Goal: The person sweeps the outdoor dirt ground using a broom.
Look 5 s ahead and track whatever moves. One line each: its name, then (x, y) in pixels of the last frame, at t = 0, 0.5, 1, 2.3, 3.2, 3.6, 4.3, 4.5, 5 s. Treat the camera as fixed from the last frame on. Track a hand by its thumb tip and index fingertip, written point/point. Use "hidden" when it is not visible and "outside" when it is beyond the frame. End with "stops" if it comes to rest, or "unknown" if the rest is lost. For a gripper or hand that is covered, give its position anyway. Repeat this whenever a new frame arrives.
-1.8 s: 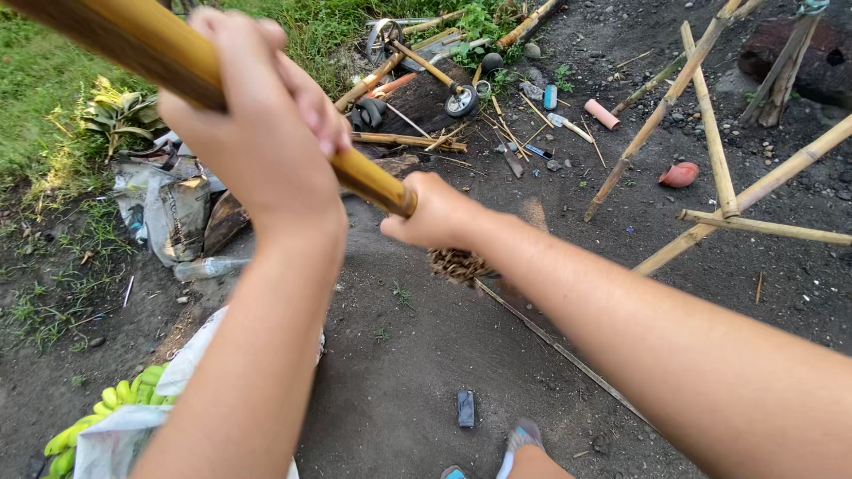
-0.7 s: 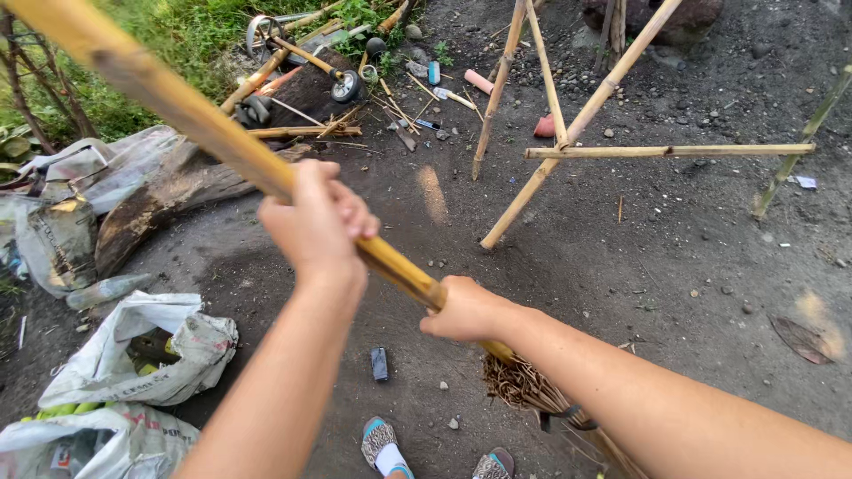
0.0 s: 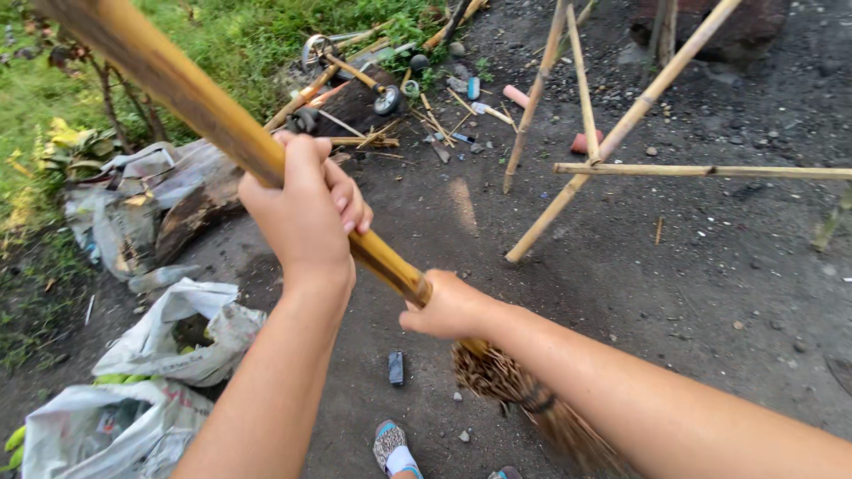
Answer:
stick broom with bamboo handle: (415, 287) (480, 167) (530, 184) (594, 166) (602, 160) (547, 72) (563, 73) (607, 100) (602, 75)
left hand: (318, 133)/(309, 160) (372, 8)/(391, 41) (465, 31)/(463, 56) (576, 61)/(578, 72) (567, 46)/(564, 59) outside outside outside/(613, 5) outside
right hand: (399, 310)/(418, 310) (459, 204)/(479, 196) (509, 230)/(523, 234) (568, 215)/(580, 209) (584, 211)/(600, 207) (523, 124)/(532, 119) (541, 131)/(553, 128) (562, 149)/(567, 145) (563, 136)/(571, 137)

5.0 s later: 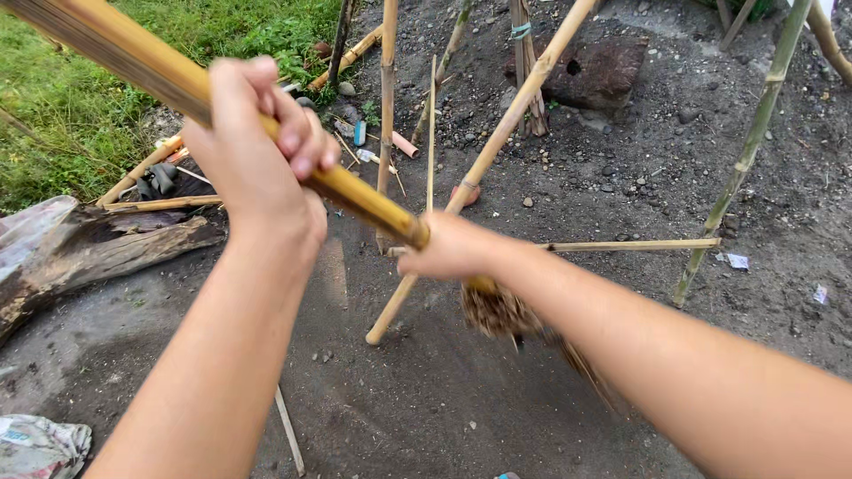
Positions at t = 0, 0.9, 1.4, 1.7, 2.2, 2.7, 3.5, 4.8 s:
stick broom with bamboo handle: (413, 233) (525, 223) (524, 238) (496, 202) (495, 142) (511, 150) (627, 80) outside
left hand: (274, 67)/(266, 111) (447, 90)/(446, 123) (463, 151)/(461, 170) (456, 130)/(460, 137) (412, 3)/(405, 36) outside/(447, 24) outside outside
right hand: (405, 270)/(419, 265) (503, 262)/(513, 258) (512, 275)/(518, 266) (487, 241)/(489, 232) (487, 201)/(497, 193) (496, 212)/(508, 206) (589, 143)/(601, 145) (768, 41)/(777, 49)

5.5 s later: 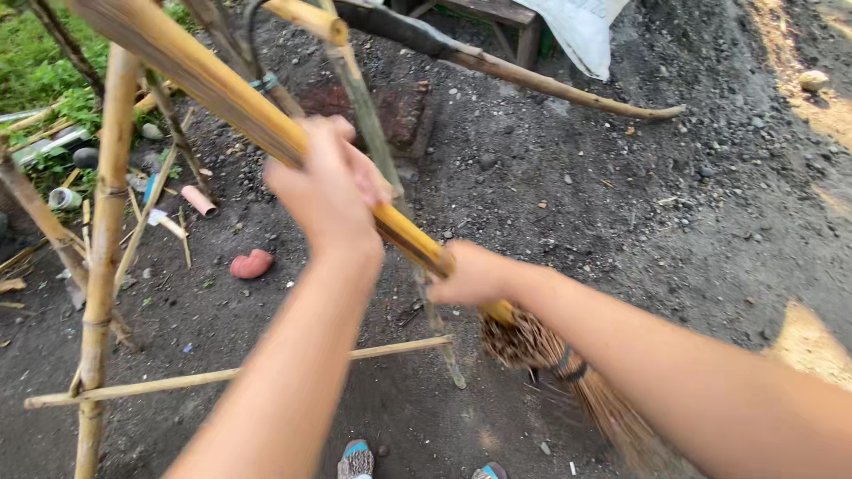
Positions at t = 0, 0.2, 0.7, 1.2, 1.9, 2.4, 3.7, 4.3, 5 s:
stick broom with bamboo handle: (439, 261) (419, 190) (483, 279) (493, 284) outside outside hidden hidden hidden
left hand: (329, 115)/(339, 137) (265, 10)/(293, 36) (401, 152)/(404, 166) (451, 135)/(453, 162) outside unknown
right hand: (435, 297)/(449, 293) (411, 225)/(429, 222) (479, 313)/(492, 312) (476, 311)/(492, 308) outside outside unknown

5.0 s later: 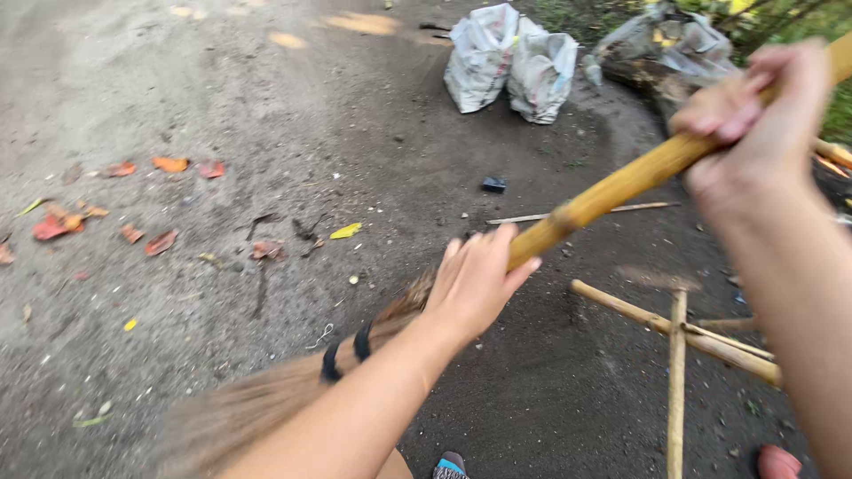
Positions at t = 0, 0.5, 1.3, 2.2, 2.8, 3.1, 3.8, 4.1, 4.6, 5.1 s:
stick broom with bamboo handle: (552, 226) (466, 224) (486, 157) (450, 106) (352, 62) (362, 79) (307, 61) outside (231, 65) (245, 118)
left hand: (540, 261)/(514, 243) (475, 253)/(473, 246) (490, 190)/(492, 189) (455, 142)/(458, 136) (367, 101)/(370, 96) (354, 113)/(352, 114) (308, 101)/(310, 100) (296, 42)/(292, 37) (241, 101)/(236, 102) (269, 155)/(268, 149)
right hand: (771, 53)/(768, 104) (589, 89)/(588, 130) outside/(613, 41) outside outside outside outside outside outside outside

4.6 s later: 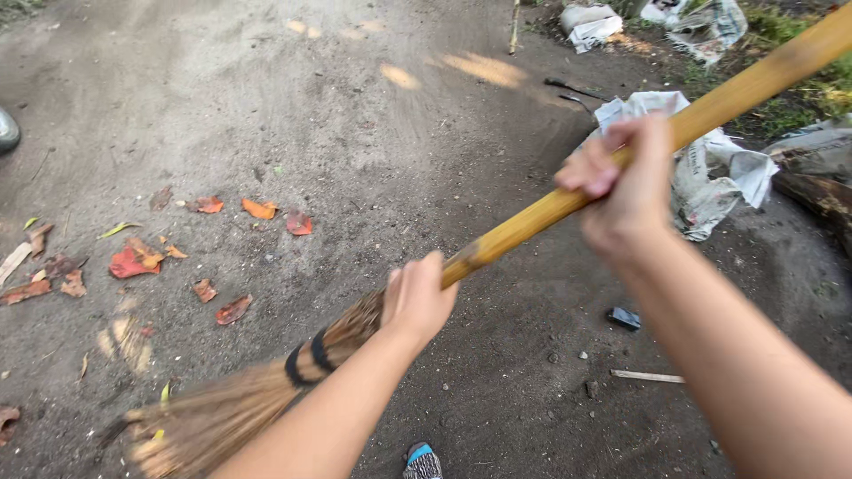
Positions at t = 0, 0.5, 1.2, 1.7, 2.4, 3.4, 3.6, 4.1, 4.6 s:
stick broom with bamboo handle: (466, 259) (479, 348) (374, 403) (306, 430) (220, 477) (476, 317) (574, 287) (626, 344) (493, 290)
left hand: (452, 283)/(442, 278) (472, 358)/(469, 344) (399, 380)/(393, 372) (298, 444)/(301, 429) outside/(238, 467) (464, 318)/(466, 308) (578, 290)/(578, 276) (594, 361)/(598, 348) (494, 314)/(500, 308)
right hand: (624, 120)/(620, 147) (621, 204)/(604, 239) (506, 250)/(501, 293) (489, 289)/(491, 333) (320, 340)/(332, 370) (812, 242)/(789, 297) outside outside (667, 217)/(661, 257)

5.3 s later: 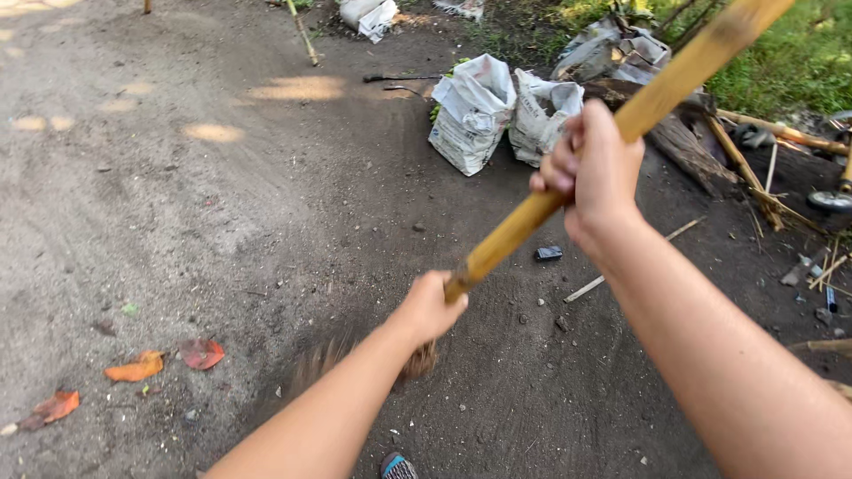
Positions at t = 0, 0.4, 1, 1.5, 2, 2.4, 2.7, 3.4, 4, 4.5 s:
stick broom with bamboo handle: (462, 278) (517, 199) (422, 256) (344, 167) (269, 107) (193, 202) (203, 109) (101, 99) outside outside
left hand: (465, 299)/(463, 291) (502, 233)/(493, 227) (420, 279)/(418, 286) (374, 191)/(370, 190) (283, 143)/(286, 143) (230, 232)/(234, 233) (219, 142)/(229, 150) (123, 124)/(136, 119) (4, 196)/(17, 195) outside
right hand: (581, 107)/(589, 138) outside/(759, 14) (567, 72)/(566, 95) outside/(394, 32) outside (186, 40)/(198, 60) outside outside outside outside

